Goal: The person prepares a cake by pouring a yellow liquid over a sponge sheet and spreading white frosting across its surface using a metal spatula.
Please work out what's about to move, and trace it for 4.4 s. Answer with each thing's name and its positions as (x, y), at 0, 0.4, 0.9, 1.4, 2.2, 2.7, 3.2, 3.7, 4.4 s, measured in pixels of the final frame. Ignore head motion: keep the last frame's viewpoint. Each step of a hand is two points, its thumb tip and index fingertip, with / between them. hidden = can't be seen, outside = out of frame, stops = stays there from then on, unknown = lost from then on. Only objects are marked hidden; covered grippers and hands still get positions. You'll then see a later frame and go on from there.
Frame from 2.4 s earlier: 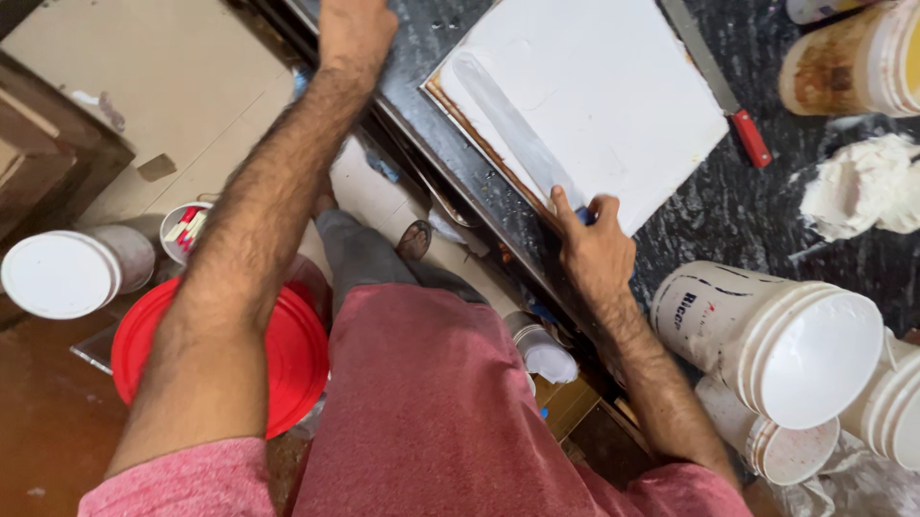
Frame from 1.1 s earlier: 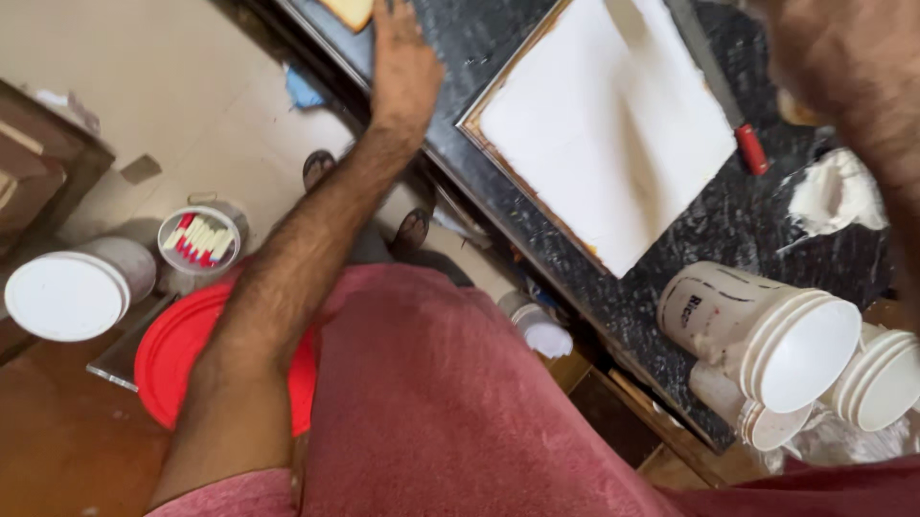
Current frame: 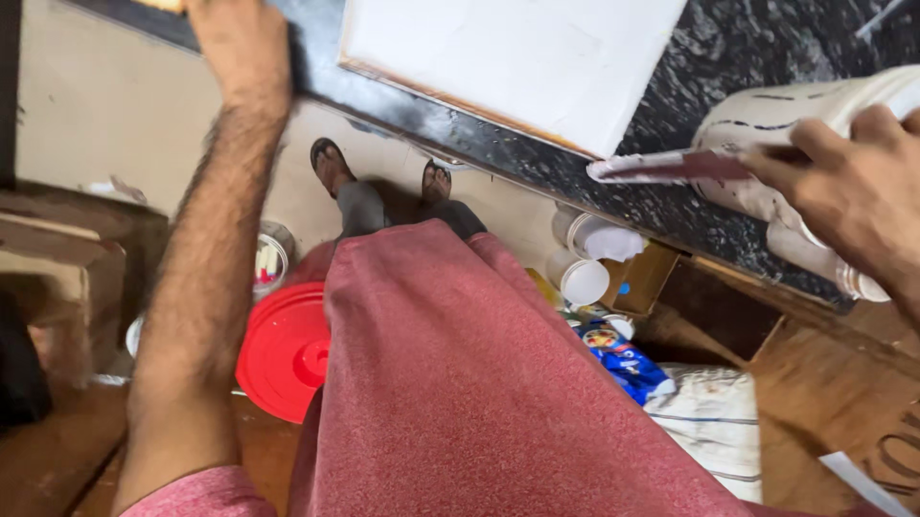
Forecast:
metal frosting spatula with blue handle: (693, 167) (633, 187) (480, 171) (591, 189) (722, 88) (753, 67) (625, 199) (701, 153) outside
left hand: (248, 15)/(233, 5) (216, 15)/outside (259, 44)/outside (290, 53)/(278, 3) (310, 43)/outside (321, 102)/outside (322, 103)/outside (316, 52)/outside (318, 30)/outside
right hand: (809, 180)/(758, 155) (632, 276)/(643, 241) (468, 270)/(480, 241) (558, 268)/(572, 231) (725, 171)/(733, 138) (721, 154)/(743, 122) (640, 272)/(646, 243) (676, 197)/(666, 192) (510, 51)/outside

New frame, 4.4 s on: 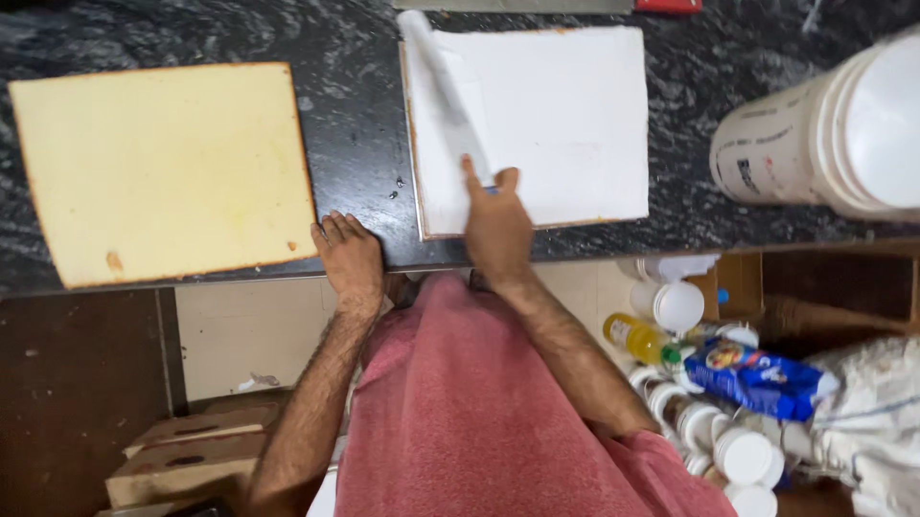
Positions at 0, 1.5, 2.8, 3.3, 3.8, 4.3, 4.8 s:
metal frosting spatula with blue handle: (451, 112) (651, 104) hidden hidden (491, 213) (727, 203) (692, 246)
left hand: (358, 235)/(343, 211) (382, 272)/(355, 214) (365, 251)/(349, 225) (363, 243)/(345, 218) (358, 245)/(344, 210) (361, 284)/(327, 219) (350, 288)/(326, 224)
right hand: (489, 200)/(471, 158) (650, 181)/(656, 155) (567, 90)/(544, 55) (506, 181)/(493, 154) (545, 206)/(558, 178) (789, 216)/(756, 194) (679, 316)/(672, 293)

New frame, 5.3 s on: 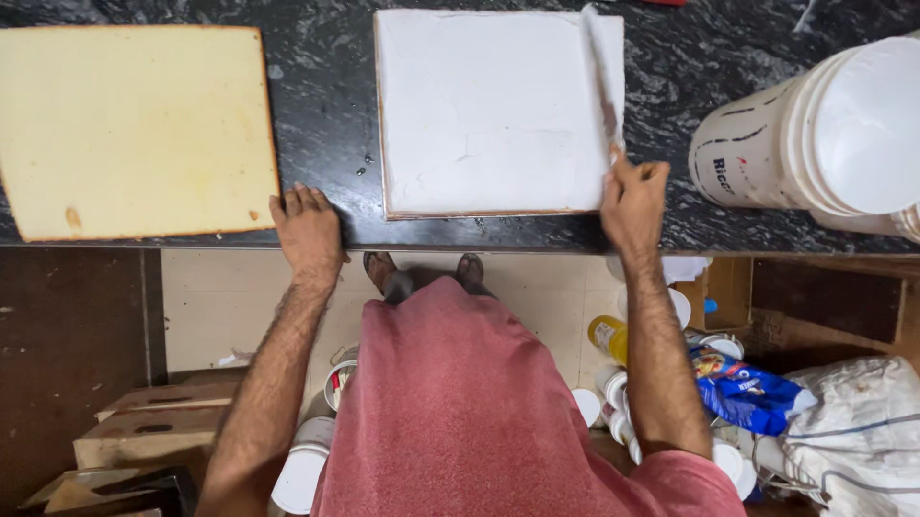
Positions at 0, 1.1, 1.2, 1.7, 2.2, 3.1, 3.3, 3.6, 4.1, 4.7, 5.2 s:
metal frosting spatula with blue handle: (605, 95) (483, 159) (484, 124) (457, 159) (512, 212) (545, 220) (628, 146) (622, 218) (575, 249) (642, 212) hidden
left hand: (340, 257)/(310, 187) (319, 214)/(311, 189) (320, 214)/(311, 188) (325, 214)/(315, 189) (330, 218)/(318, 191) (338, 228)/(322, 182) (340, 228)/(325, 178) (349, 251)/(327, 180) (356, 250)/(331, 181) (329, 205)/(316, 178) (322, 201)/(305, 185)
right hand: (612, 173)/(618, 143) (519, 231)/(513, 202) (519, 208)/(508, 176) (511, 232)/(493, 202) (554, 287)/(539, 258) (590, 281)/(584, 254) (647, 226)/(645, 195) (670, 271)/(656, 248) (609, 319)/(605, 298) (642, 269)/(636, 258) unknown

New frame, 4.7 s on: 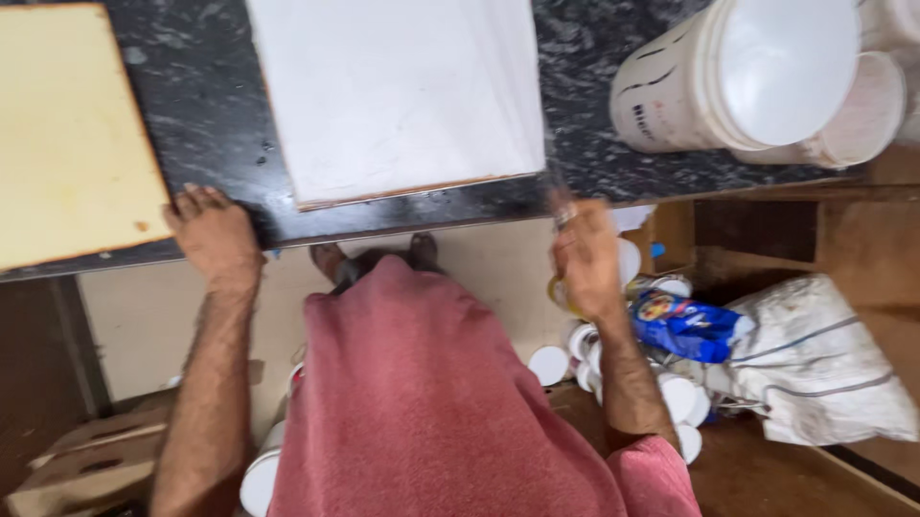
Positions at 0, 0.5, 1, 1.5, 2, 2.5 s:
plain yellow sponge sheet: (69, 135) (69, 135) (69, 135) (17, 153) outside (5, 211)
left hand: (226, 212)/(202, 184) (215, 209)/(191, 194) (163, 239)/(109, 205) outside outside outside

